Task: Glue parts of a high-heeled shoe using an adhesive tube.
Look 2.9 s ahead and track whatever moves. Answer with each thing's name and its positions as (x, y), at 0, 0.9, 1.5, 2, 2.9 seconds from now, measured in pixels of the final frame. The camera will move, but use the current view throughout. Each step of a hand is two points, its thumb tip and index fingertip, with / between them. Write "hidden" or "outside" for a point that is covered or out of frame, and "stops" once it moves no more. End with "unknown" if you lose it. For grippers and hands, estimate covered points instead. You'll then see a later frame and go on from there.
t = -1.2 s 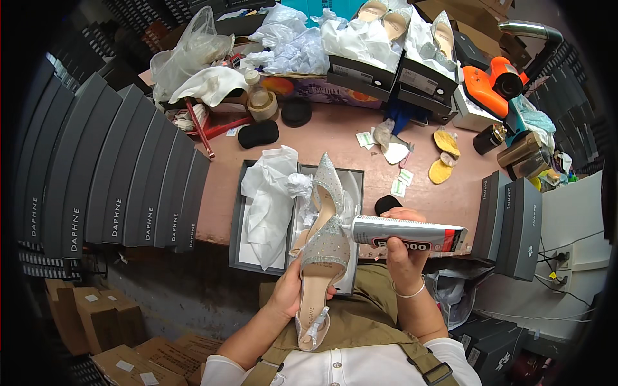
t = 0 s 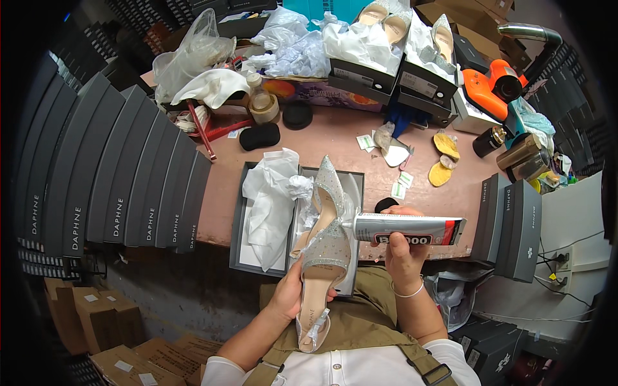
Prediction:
sparkly silver high-heeled shoe: (321, 277) (307, 276) (308, 272) (308, 264) (313, 262)
silver adhesive tube: (406, 230) (427, 218) (417, 219) (413, 223) (413, 226)
left hand: (300, 255)/(329, 262) (297, 251)/(323, 255) (296, 252)/(326, 262) (296, 250)/(322, 254) (289, 246)/(321, 251)
right hand: (394, 235)/(397, 211) (446, 218)/(426, 206) (437, 217)/(416, 207) (432, 220)/(413, 211) (432, 222)/(412, 213)

